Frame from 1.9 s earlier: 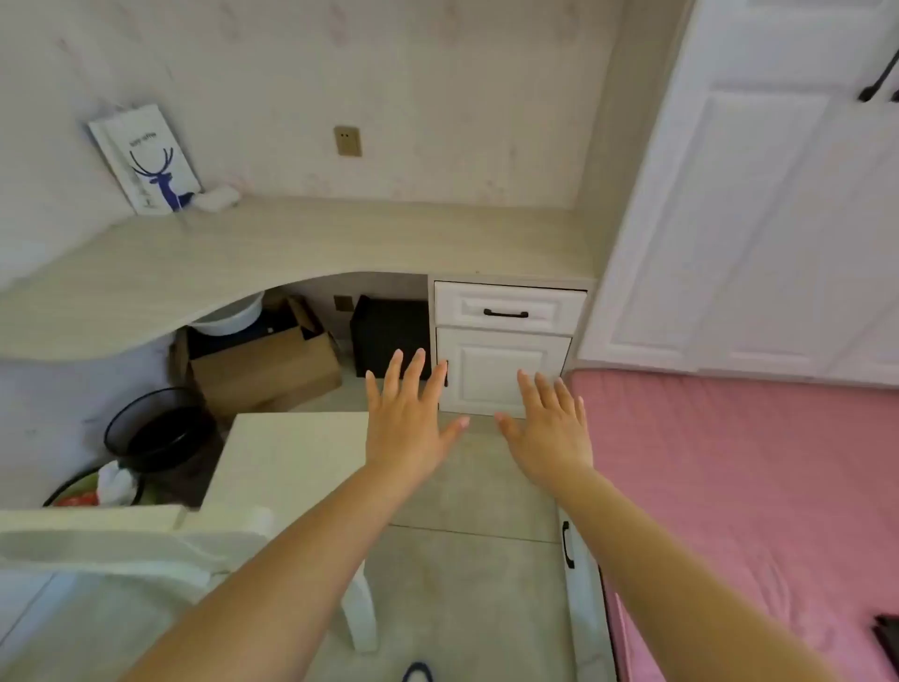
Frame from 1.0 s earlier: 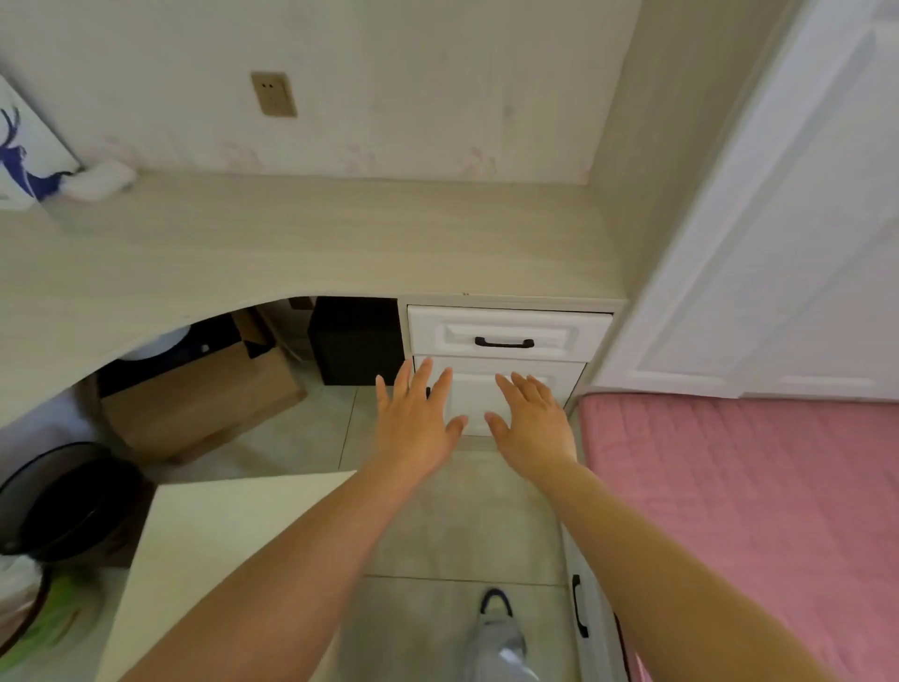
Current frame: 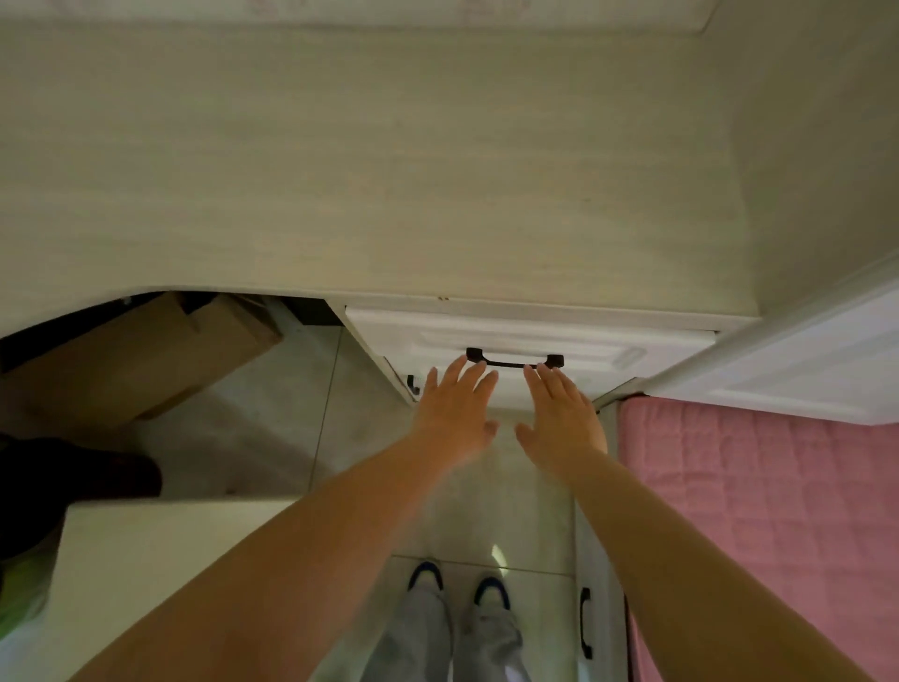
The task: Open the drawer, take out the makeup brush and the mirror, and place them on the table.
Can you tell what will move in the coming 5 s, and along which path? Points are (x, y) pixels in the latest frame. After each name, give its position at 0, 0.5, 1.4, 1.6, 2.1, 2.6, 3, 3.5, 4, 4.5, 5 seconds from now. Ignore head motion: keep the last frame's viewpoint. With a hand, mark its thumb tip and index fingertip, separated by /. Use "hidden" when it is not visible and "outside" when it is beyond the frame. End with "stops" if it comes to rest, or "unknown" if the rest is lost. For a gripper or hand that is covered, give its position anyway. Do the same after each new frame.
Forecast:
white drawer with black handle: (517, 346) (516, 349) (521, 399) (522, 409) (516, 444) (516, 485) (508, 521) (513, 541) (529, 503) stops
bunch of makeup brushes and pink tube: hidden hidden (452, 377) (452, 377) (452, 377) (452, 377) (452, 377) (452, 377) (452, 377) (452, 377) (412, 458)
left hand: (496, 415)/(493, 362) (492, 404)/(496, 360) (482, 403)/(471, 376) (478, 404)/(472, 385) (475, 469)/(468, 429) (470, 543)/(461, 483) (460, 582)/(456, 520) (465, 611)/(462, 548) (466, 556)/(451, 554) (435, 464)/(426, 450) (449, 468)/(438, 455)
right hand: (517, 418)/(529, 358) (519, 409)/(522, 352) (517, 491)/(522, 423) (515, 508)/(518, 439) (512, 509)/(519, 439) (528, 590)/(515, 509) (526, 636)/(511, 551) (527, 663)/(515, 579) (502, 578)/(514, 553) (490, 499)/(480, 449) (491, 499)/(484, 453)

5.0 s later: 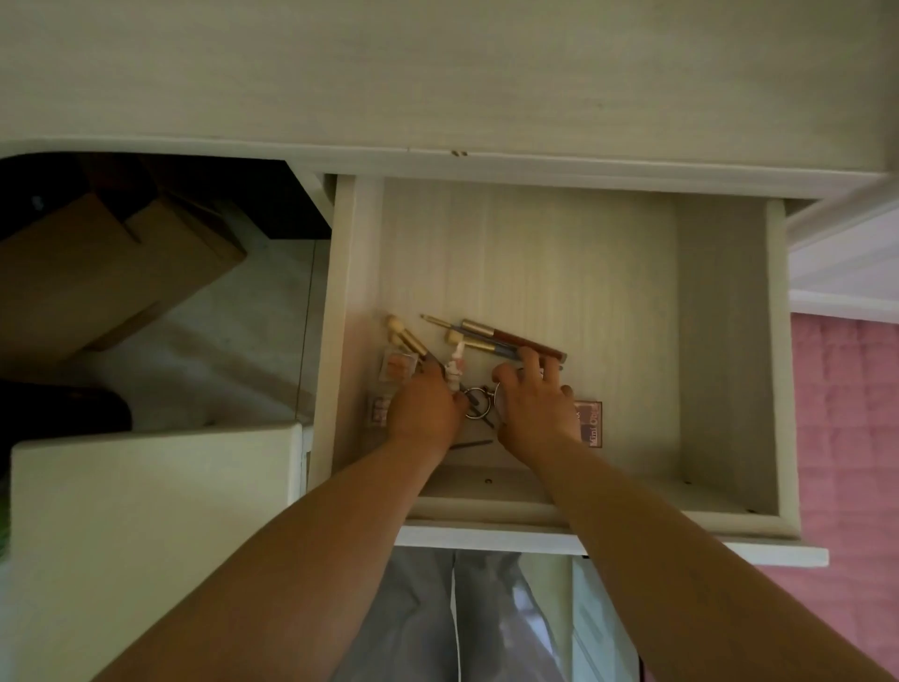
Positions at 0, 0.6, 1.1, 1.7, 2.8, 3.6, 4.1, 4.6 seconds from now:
bunch of makeup brushes and pink tube: (441, 367) (430, 351) (450, 348) (411, 285) outside outside outside outside
small round mirror with ring: (501, 401) (506, 405) (518, 403) (536, 311) outside outside outside outside
left hand: (459, 386)/(444, 372) (448, 357)/(414, 359) (448, 378)/(434, 379) (427, 302)/(431, 308) outside outside outside (414, 236)/(452, 192)
right hand: (507, 419)/(499, 368) (491, 422)/(514, 361) (505, 421)/(527, 366) (504, 335)/(535, 268) outside outside outside (583, 189)/(591, 151)

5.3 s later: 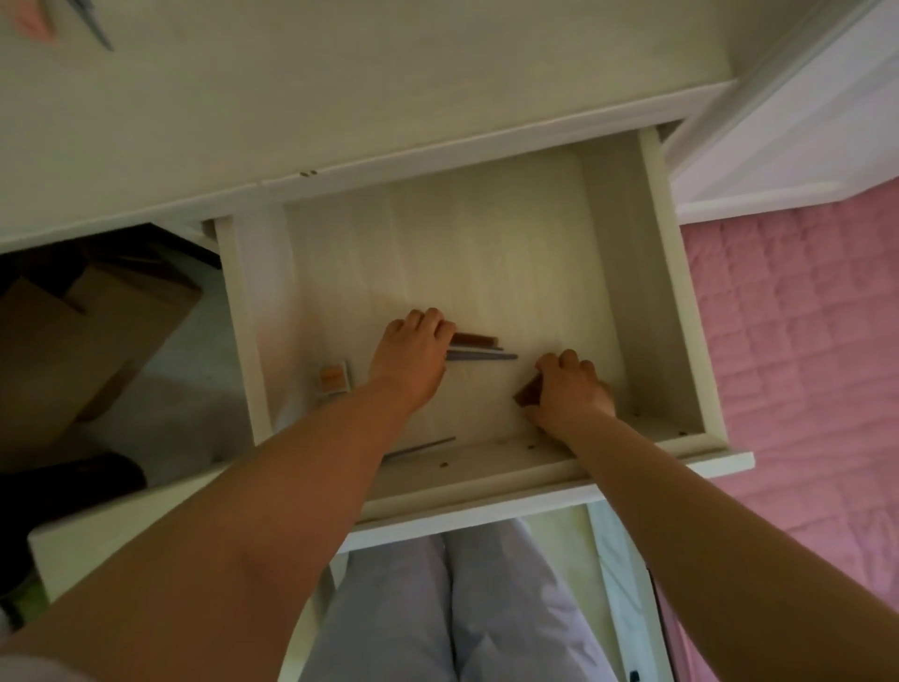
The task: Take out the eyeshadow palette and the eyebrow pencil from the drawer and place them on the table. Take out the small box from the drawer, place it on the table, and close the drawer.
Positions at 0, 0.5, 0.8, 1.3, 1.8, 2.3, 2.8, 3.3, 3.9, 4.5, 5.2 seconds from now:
bunch of brown eyebrow pencil and gray brushes: (461, 346) (426, 412) (415, 448) (394, 443) (105, 123) outside outside outside outside stops
square brown eyeshadow palette: (531, 394) (511, 415) (499, 418) (479, 394) (277, 36) outside outside outside stops
small clear box of orange eyeshadow: (333, 378) (333, 378) (333, 378) (333, 378) (333, 378) (333, 378) (333, 378) (333, 378) (327, 377) (322, 377) (378, 406)
small clear box of mauve eyeshadow: (336, 417) (336, 417) (336, 417) (336, 417) (336, 417) (336, 417) (336, 417) (336, 417) hidden hidden (374, 419)
left hand: (440, 351)/(449, 319) (398, 412)/(404, 402) (395, 444)/(397, 450) (379, 461)/(367, 467) (118, 152)/(140, 173) outside outside outside (316, 350)/(316, 296) (347, 410)/(355, 381) (398, 415)/(380, 395)
right hand: (527, 396)/(541, 363) (510, 412)/(515, 375) (497, 413)/(501, 397) (483, 397)/(483, 391) (278, 33)/outside outside outside (109, 10)/outside (383, 397)/(373, 379) (433, 426)/(437, 416) (466, 438)/(466, 439)

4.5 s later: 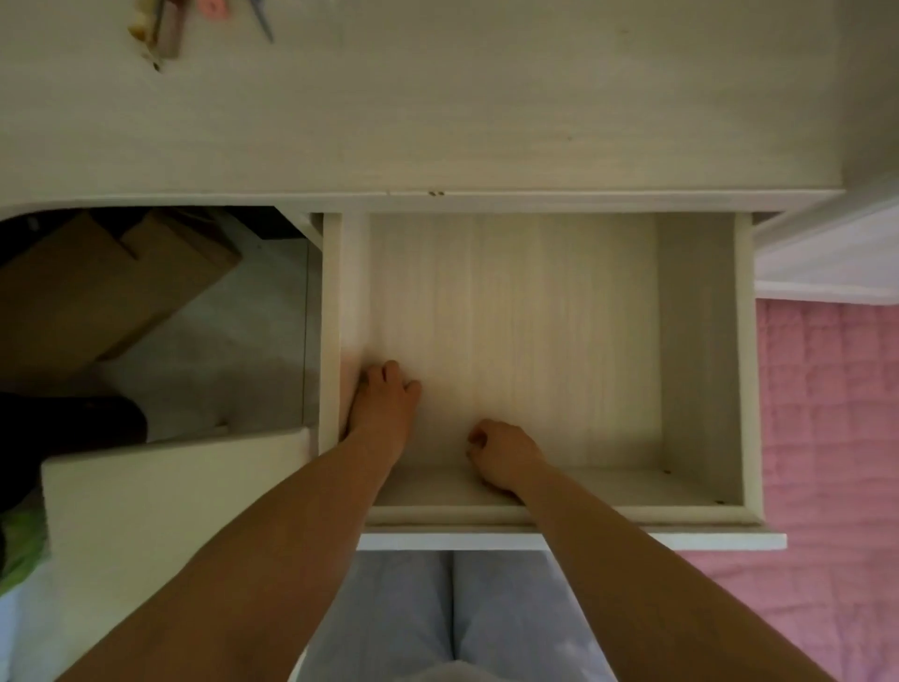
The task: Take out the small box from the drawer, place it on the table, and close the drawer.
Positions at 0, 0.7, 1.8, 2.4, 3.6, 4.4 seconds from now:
white drawer with black handle: (541, 394) (541, 394) (541, 394) (541, 394) (538, 340) (522, 353)
small clear box of orange eyeshadow: (372, 373) (429, 413) (273, 188) (264, 74) (254, 69) (254, 69)
small clear box of mauve eyeshadow: hidden (425, 425) (298, 208) (326, 54) (319, 43) (319, 43)
left hand: (391, 410)/(401, 383) (447, 427)/(431, 404) (285, 164)/(296, 178) (238, 49)/(238, 24) (413, 546)/(419, 523) (438, 528)/(430, 499)
right hand: (471, 442)/(472, 432) (507, 462)/(503, 462) (261, 246)/(271, 146) (321, 72)/(339, 24) (516, 534)/(520, 500) (595, 548)/(604, 541)

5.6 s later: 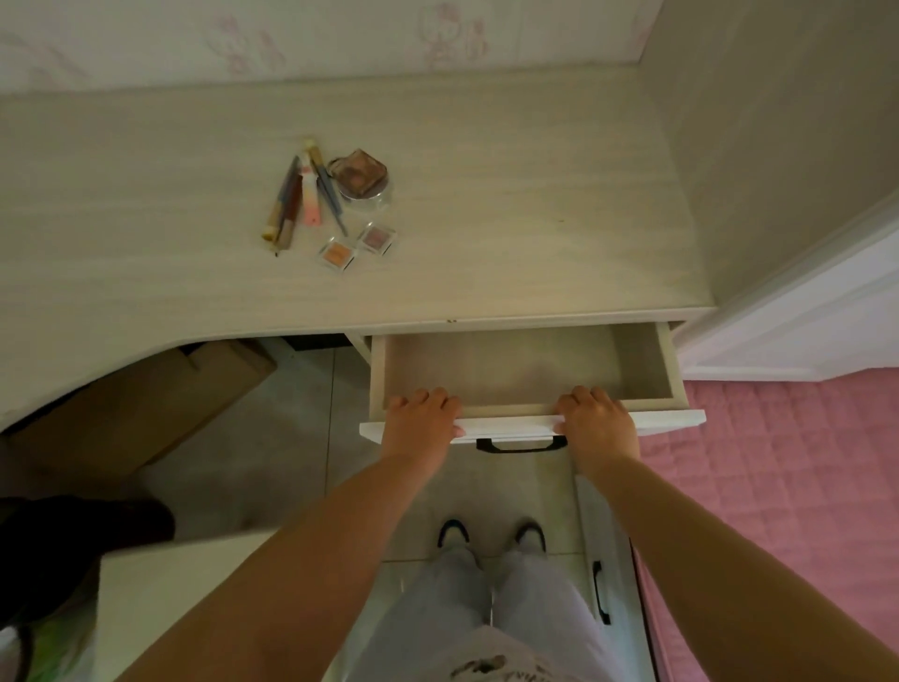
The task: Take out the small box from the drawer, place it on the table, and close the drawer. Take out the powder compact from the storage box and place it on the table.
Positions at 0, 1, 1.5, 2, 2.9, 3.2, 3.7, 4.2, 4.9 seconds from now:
white drawer with black handle: (520, 394) (512, 366) (512, 355) stops
left hand: (463, 416)/(453, 398) (471, 361)/(483, 282) (467, 338)/(482, 276) (494, 326)/(481, 278) (689, 646)/(724, 596) outside outside outside outside
right hand: (568, 429)/(566, 414) (535, 352)/(540, 267) (550, 361)/(536, 276) (527, 322)/(532, 263) outside/(761, 666) outside outside outside outside

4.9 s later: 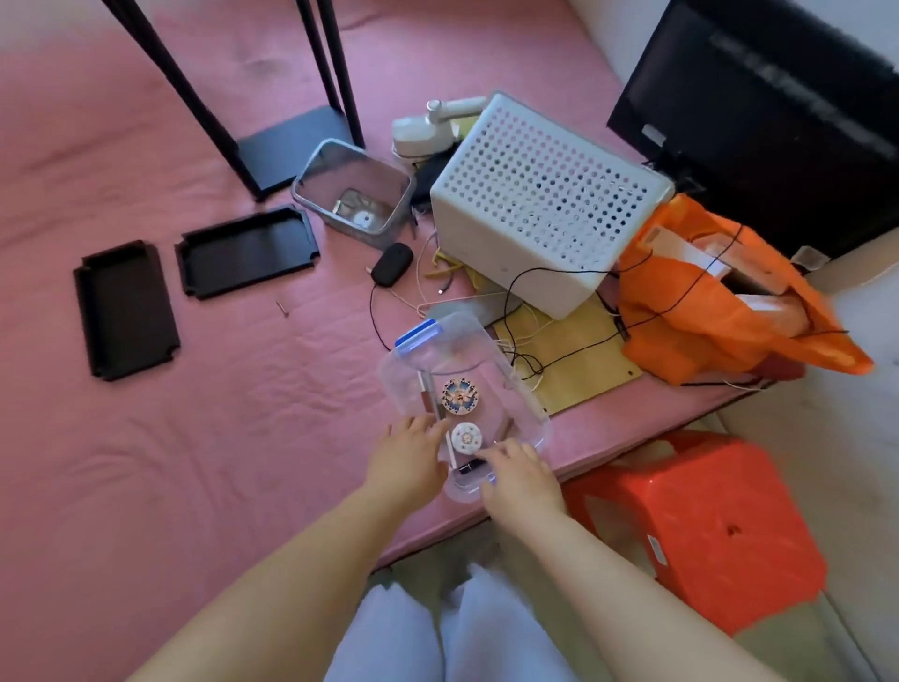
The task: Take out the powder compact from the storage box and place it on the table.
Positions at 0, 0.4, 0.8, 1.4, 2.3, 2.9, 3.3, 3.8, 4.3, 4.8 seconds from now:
round blue patterned powder compact: (459, 395) (459, 395) (464, 396) (469, 399) (221, 564) outside outside hidden hidden hidden
round white powder compact: (466, 437) (466, 437) (459, 441) (465, 444) (268, 532) outside outside hidden hidden hidden
left hand: (447, 456)/(449, 411) (446, 419)/(469, 393) (449, 407)/(474, 388) (460, 403)/(475, 379) (253, 575)/(196, 527) outside unknown
right hand: (485, 474)/(479, 446) (469, 457)/(466, 436) (456, 445)/(461, 430) (463, 451)/(466, 426) (254, 550)/(245, 509) outside unknown

